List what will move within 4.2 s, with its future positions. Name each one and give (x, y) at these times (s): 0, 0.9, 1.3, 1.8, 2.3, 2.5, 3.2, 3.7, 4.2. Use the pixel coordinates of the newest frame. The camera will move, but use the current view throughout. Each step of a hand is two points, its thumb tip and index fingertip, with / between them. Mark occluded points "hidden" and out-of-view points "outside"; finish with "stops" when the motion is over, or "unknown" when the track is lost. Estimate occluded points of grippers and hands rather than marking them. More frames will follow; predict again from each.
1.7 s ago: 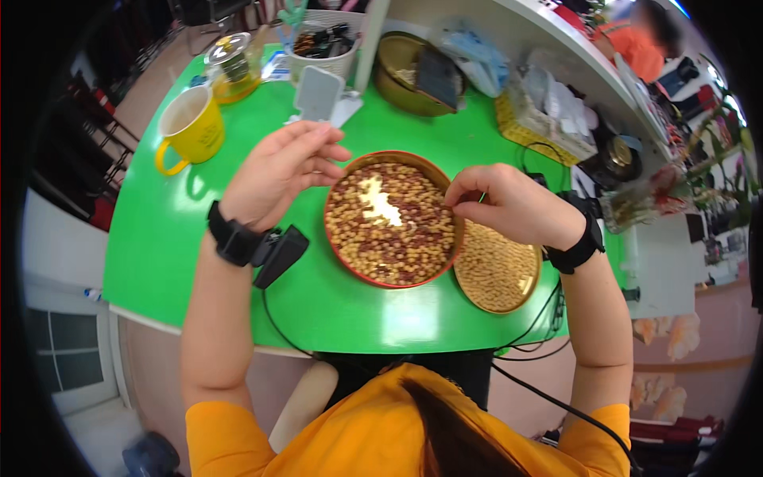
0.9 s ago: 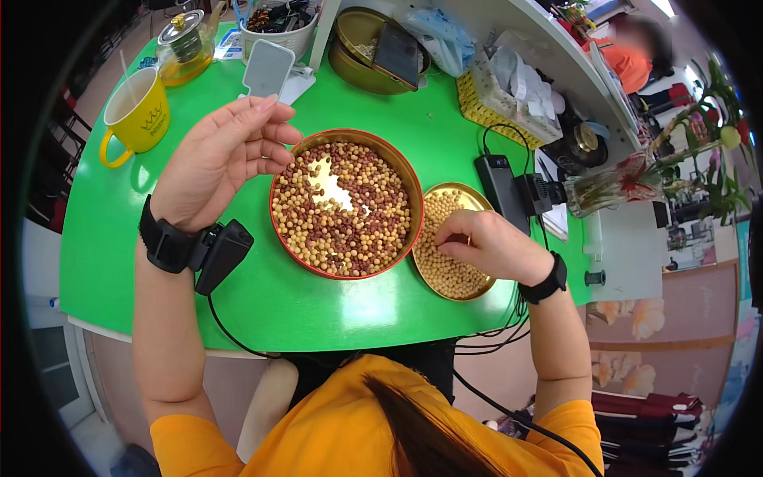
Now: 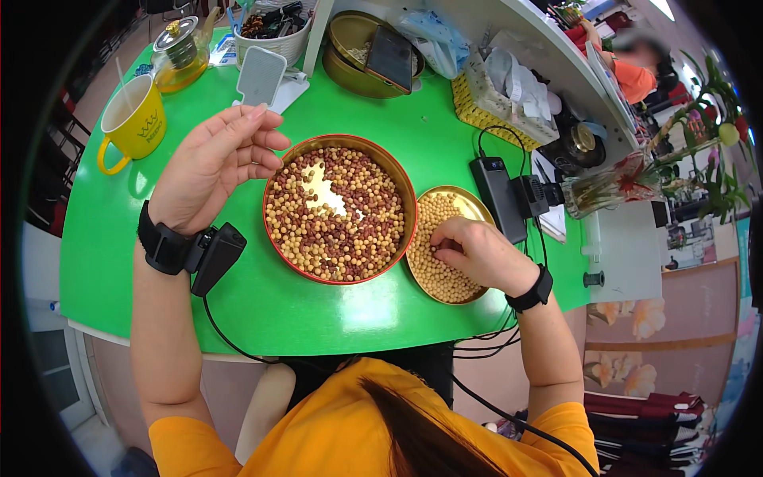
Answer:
black wrist camera with strap: (532, 289) (531, 258) (476, 234) (468, 241) (475, 241) (546, 254) (453, 226) (438, 232) (549, 274)
right hand: (443, 255)/(442, 243) (417, 203)/(413, 196) (359, 213)/(351, 207) (355, 217)/(350, 211) (363, 213)/(360, 204) (419, 208)/(418, 198) (332, 214)/(323, 207) (333, 216)/(330, 210) (438, 224)/(436, 215)

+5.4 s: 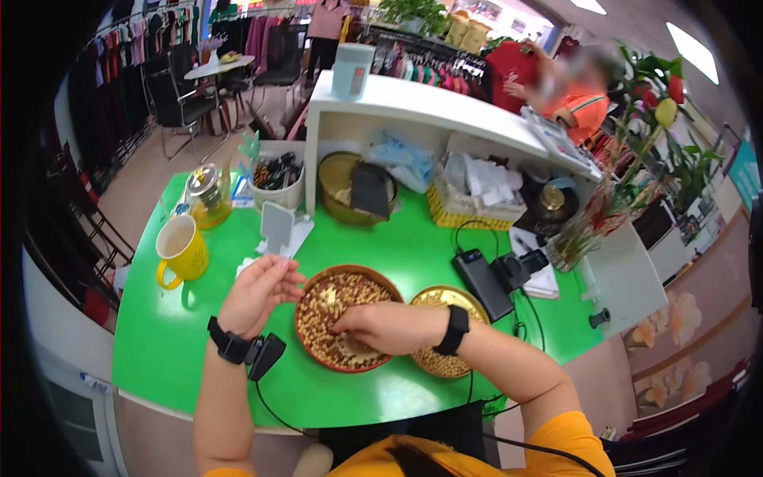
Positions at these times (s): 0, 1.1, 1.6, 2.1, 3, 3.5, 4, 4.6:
black wrist camera with strap: (453, 330) (418, 332) (442, 325) (433, 331) (421, 344) (417, 345) (520, 332) (429, 324)
right hand: (356, 345)/(342, 345) (331, 338)/(312, 335) (347, 329)/(344, 329) (340, 342)/(333, 338) (338, 345)/(338, 345) (333, 341)/(336, 336) (431, 311)/(424, 302) (354, 310)/(353, 306)

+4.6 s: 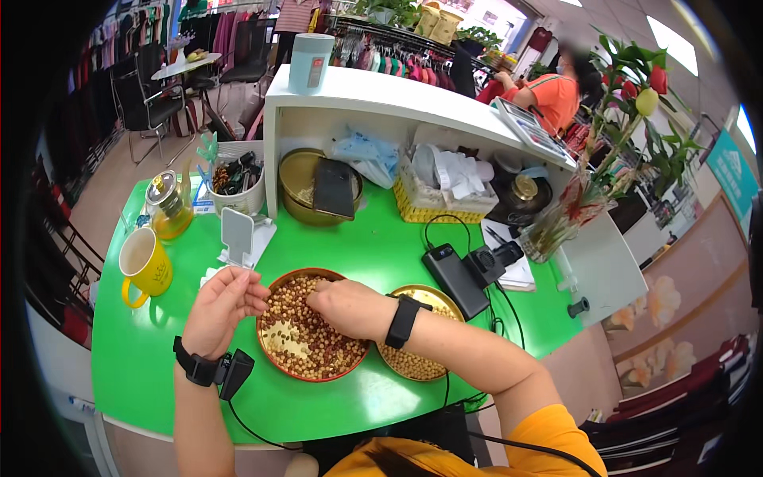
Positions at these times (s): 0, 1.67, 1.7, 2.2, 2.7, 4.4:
black wrist camera with strap: (224, 371) (299, 378) (305, 381) (303, 384) (302, 389) (474, 447)
black wrist camera with strap: (403, 322) (470, 364) (466, 365) (428, 346) (448, 356) (576, 433)
left hand: (241, 275)/(253, 278) (332, 268)/(355, 281) (344, 272)/(369, 286) (311, 264)/(359, 281) (312, 265)/(368, 286) (495, 222)/(500, 212)
right hand: (325, 312)/(323, 307) (442, 274)/(435, 274) (433, 277)/(426, 277) (341, 293)/(341, 286) (382, 276)/(377, 276) (635, 382)/(632, 336)

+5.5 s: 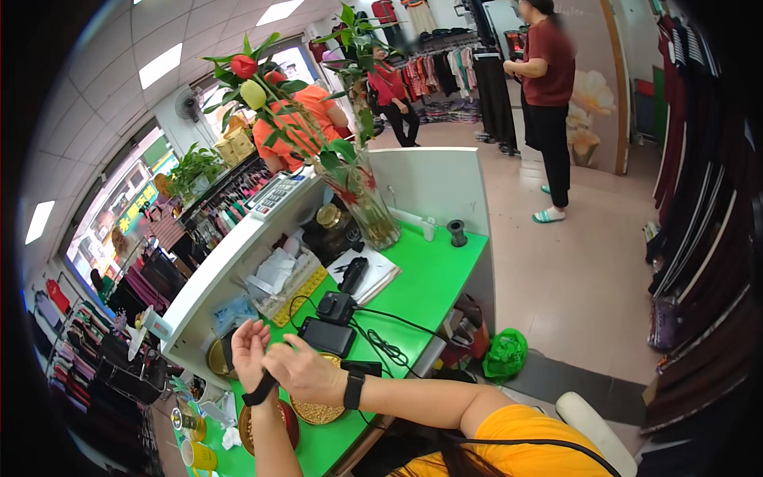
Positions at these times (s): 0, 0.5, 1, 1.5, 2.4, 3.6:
black wrist camera with strap: (261, 389) (268, 357) (281, 346) (391, 246) (370, 268) (370, 268)
black wrist camera with strap: (356, 382) (362, 368) (377, 361) (434, 255) (386, 335) (389, 367)
left hand: (259, 336)/(256, 324) (272, 332)/(265, 314) (297, 330)/(262, 302) (290, 404)/(275, 362) (392, 348)/(372, 349) (368, 357)/(370, 375)
right hand: (278, 377)/(266, 363) (285, 349)/(277, 335) (305, 333)/(304, 328) (393, 236)/(402, 236) (326, 290)/(325, 279) (370, 372)/(355, 347)

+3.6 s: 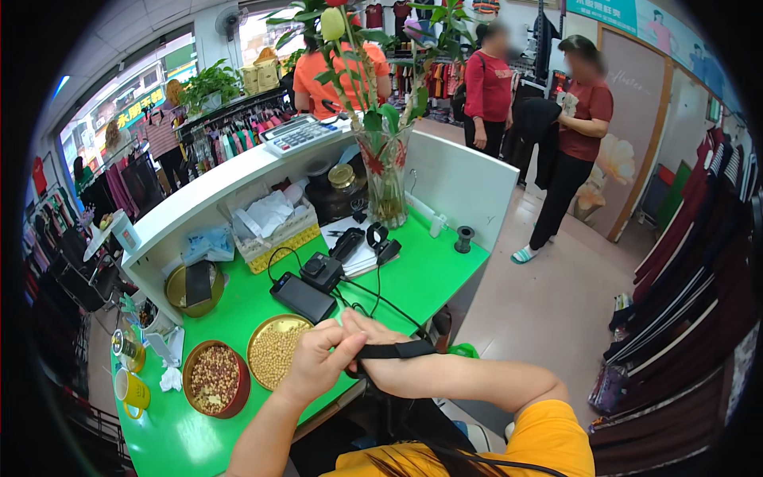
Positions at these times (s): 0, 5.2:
left hand: (365, 338)/(360, 357) (300, 248)/(314, 274)

